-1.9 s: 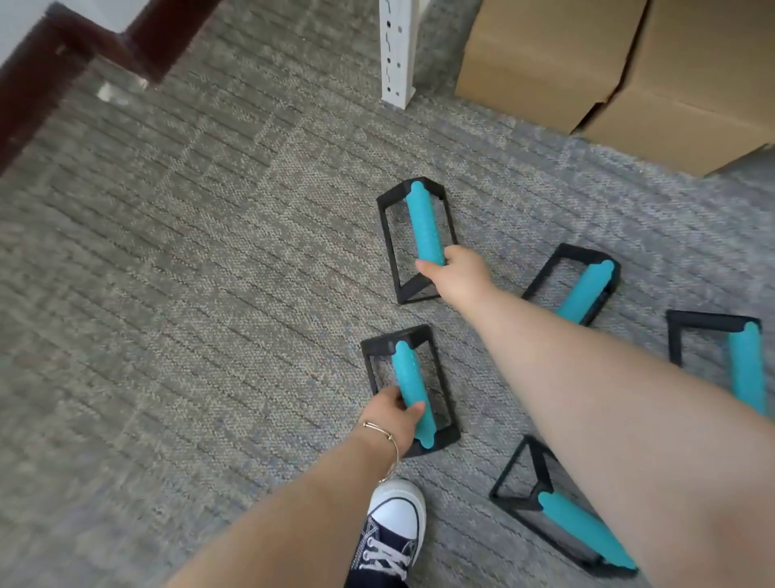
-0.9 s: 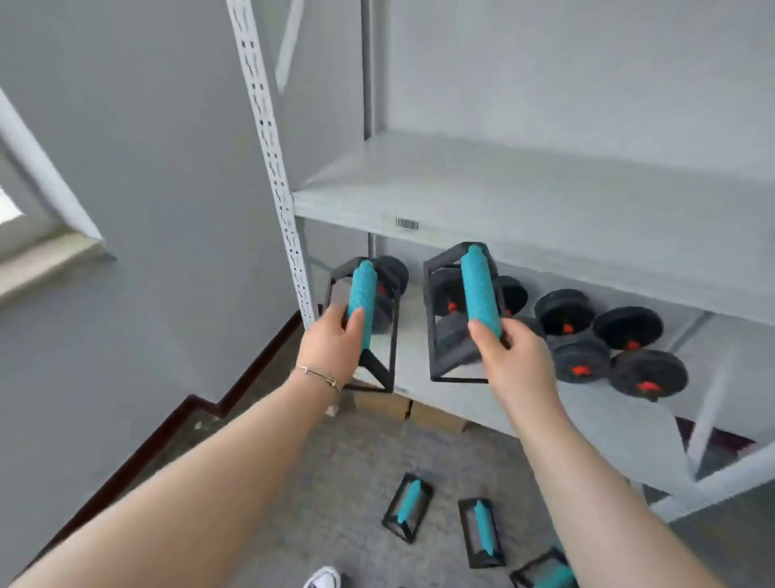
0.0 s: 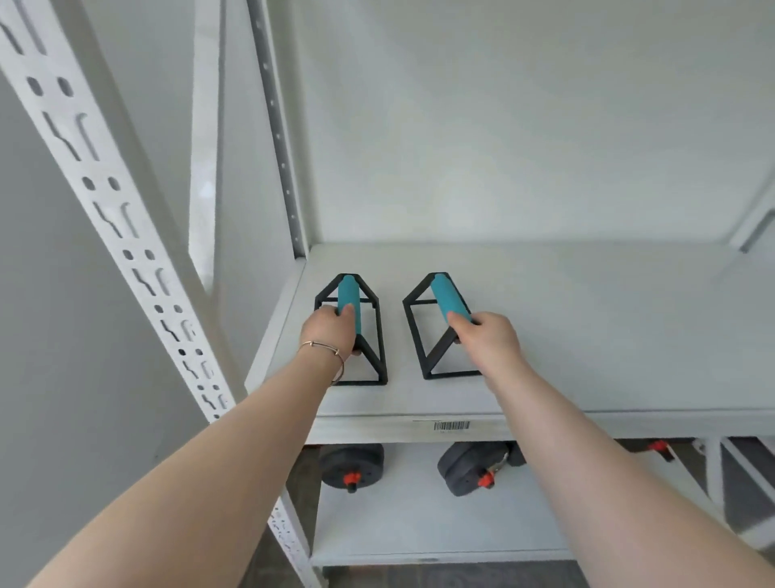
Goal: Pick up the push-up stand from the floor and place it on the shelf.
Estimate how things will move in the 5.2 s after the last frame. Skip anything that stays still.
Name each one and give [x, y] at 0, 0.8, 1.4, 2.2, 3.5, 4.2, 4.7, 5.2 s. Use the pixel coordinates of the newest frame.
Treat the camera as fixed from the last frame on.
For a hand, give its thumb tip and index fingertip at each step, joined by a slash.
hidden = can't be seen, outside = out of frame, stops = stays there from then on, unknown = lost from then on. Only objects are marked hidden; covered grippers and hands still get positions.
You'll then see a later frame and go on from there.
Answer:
black push-up stand with teal grip: outside outside outside outside [725, 447] [545, 307] stops
black push-up stand with teal grip: outside outside outside outside outside [631, 311] stops
left hand: [344, 306]/[349, 326] [538, 486]/[504, 434] outside outside [739, 430]/[703, 446] [546, 285]/[528, 299] [594, 315]/[559, 290] outside/[714, 532]
right hand: [453, 315]/[457, 340] [614, 477]/[625, 424] outside outside outside [652, 293]/[659, 316] [677, 323]/[695, 304] outside

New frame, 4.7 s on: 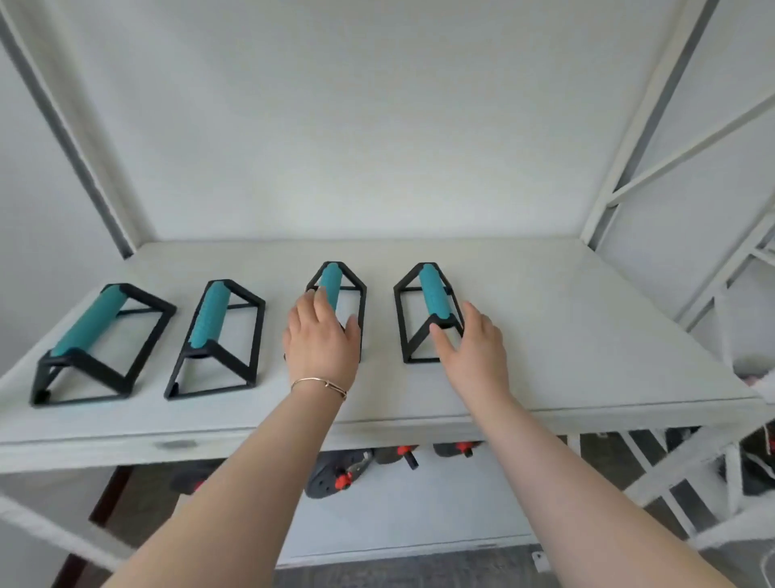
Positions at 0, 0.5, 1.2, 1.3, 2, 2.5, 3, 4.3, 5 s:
black push-up stand with teal grip: outside outside outside outside outside outside outside [528, 320] [516, 312]
black push-up stand with teal grip: outside outside outside outside outside outside outside [626, 312] [608, 306]
left hand: [351, 320]/[320, 294] outside/[434, 543] outside outside outside outside outside [554, 285]/[554, 304] [530, 272]/[501, 261]
right hand: [435, 327]/[466, 306] [532, 586]/[544, 524] outside outside outside outside outside [636, 297]/[638, 322] [593, 276]/[613, 250]

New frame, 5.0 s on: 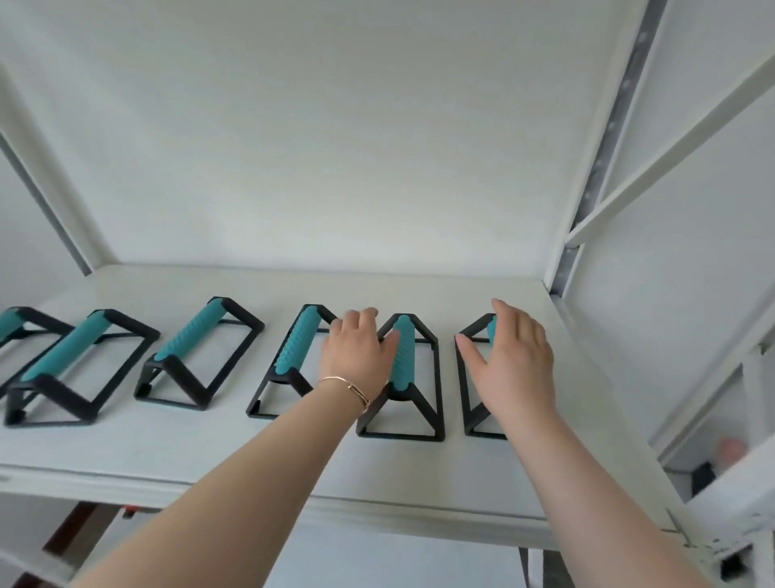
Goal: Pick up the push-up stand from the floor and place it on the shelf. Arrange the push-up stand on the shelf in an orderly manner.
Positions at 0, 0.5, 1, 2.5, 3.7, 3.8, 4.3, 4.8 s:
black push-up stand with teal grip: [24, 339] [24, 339] [24, 339] [83, 296] [129, 271] stops
black push-up stand with teal grip: [80, 364] [80, 364] [80, 364] [179, 294] [201, 270] stops
left hand: [390, 326]/[371, 309] [174, 327]/[148, 287] outside [77, 278]/[89, 270] [130, 255]/[140, 250] stops
right hand: [462, 337]/[497, 306] [256, 327]/[290, 283] [22, 331]/[78, 296] [170, 288]/[176, 273] [188, 253]/[200, 254] stops

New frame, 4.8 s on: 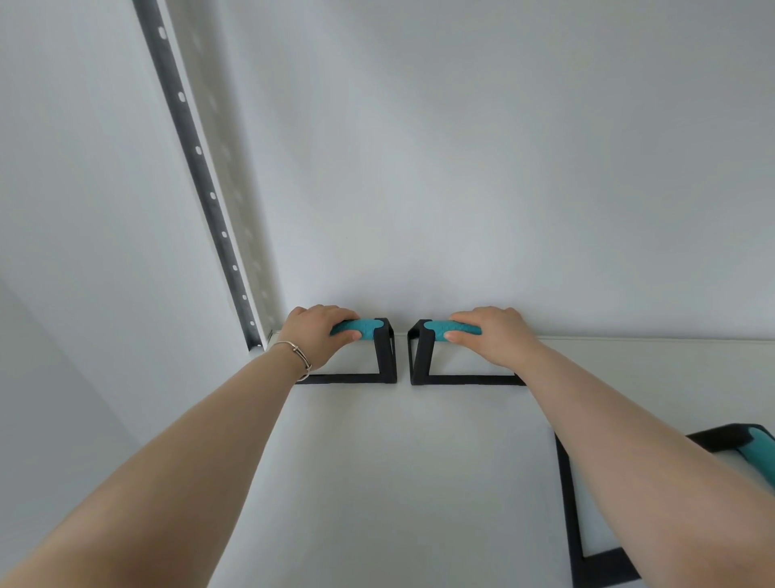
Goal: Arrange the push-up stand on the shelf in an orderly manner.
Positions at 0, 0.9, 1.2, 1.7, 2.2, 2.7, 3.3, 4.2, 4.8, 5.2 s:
black push-up stand with teal grip: [599, 515] [599, 515] [599, 515] [599, 515] [640, 506] [583, 503] [337, 481] [324, 437] [327, 427] [326, 427]
black push-up stand with teal grip: [741, 455] [741, 455] [741, 455] [741, 455] [715, 490] [675, 477] [505, 457] [486, 425] stops
left hand: [355, 326]/[355, 319] [354, 328]/[355, 317] [355, 327]/[356, 318] [413, 341]/[388, 302] [744, 489]/[631, 428] [627, 485]/[586, 460] [346, 476]/[361, 439] [352, 413]/[349, 389] [355, 401]/[353, 379] [355, 401]/[352, 378]
right hand: [449, 328]/[449, 327] [450, 328]/[450, 326] [450, 328]/[449, 325] [490, 345]/[518, 308] [756, 479]/outside [744, 473]/outside [508, 473]/[504, 447] [465, 417]/[471, 410] [464, 407]/[469, 400] [464, 408]/[468, 399]

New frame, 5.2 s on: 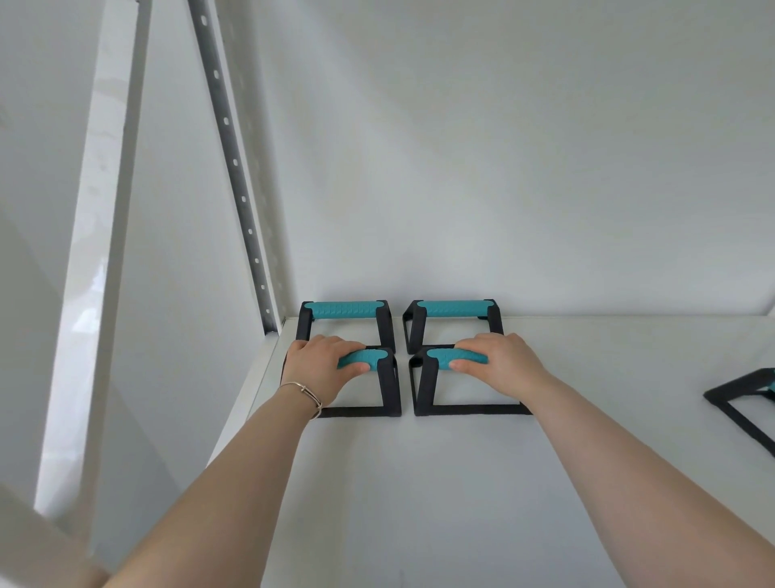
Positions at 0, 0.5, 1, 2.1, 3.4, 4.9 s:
black push-up stand with teal grip: [748, 405] [748, 405] [748, 405] [748, 405] [572, 437] [336, 477]
black push-up stand with teal grip: outside outside outside outside outside [501, 481]
left hand: [366, 356]/[362, 342] [366, 356]/[362, 341] [366, 356]/[362, 342] [643, 367]/[603, 320] [670, 436]/[650, 401] [372, 477]/[358, 436]
right hand: [453, 358]/[456, 355] [453, 358]/[456, 352] [453, 357]/[456, 349] [709, 365]/[744, 328] outside [465, 464]/[483, 442]

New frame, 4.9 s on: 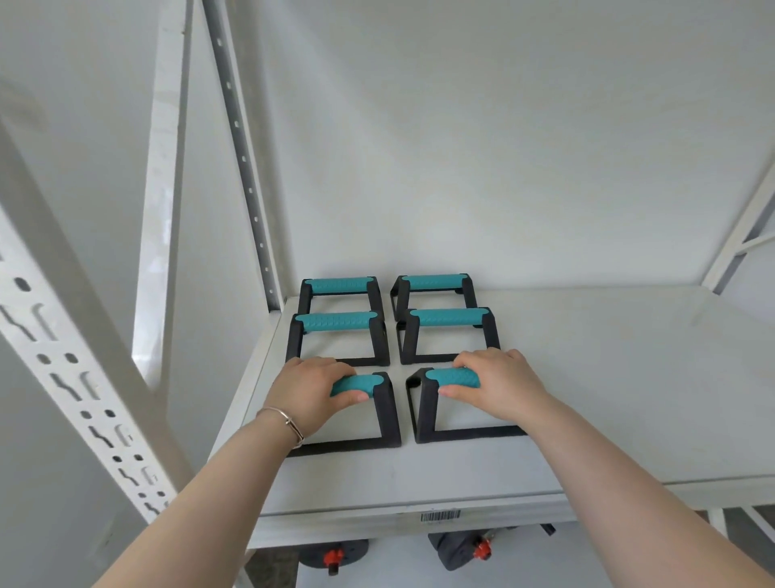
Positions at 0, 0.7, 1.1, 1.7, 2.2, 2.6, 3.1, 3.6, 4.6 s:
left hand: [369, 390]/[356, 373] [383, 383]/[359, 367] [383, 383]/[358, 369] [365, 336]/[346, 316] [322, 323]/[330, 311] [320, 321]/[330, 312] [320, 321]/[331, 313] [376, 374]/[366, 359] [381, 380]/[375, 361]
right hand: [440, 382]/[455, 373] [432, 378]/[458, 377] [432, 378]/[456, 376] [437, 344]/[457, 338] [457, 318]/[429, 304] [452, 319]/[430, 303] [453, 319]/[431, 303] [437, 363]/[439, 351] [428, 371]/[432, 361]

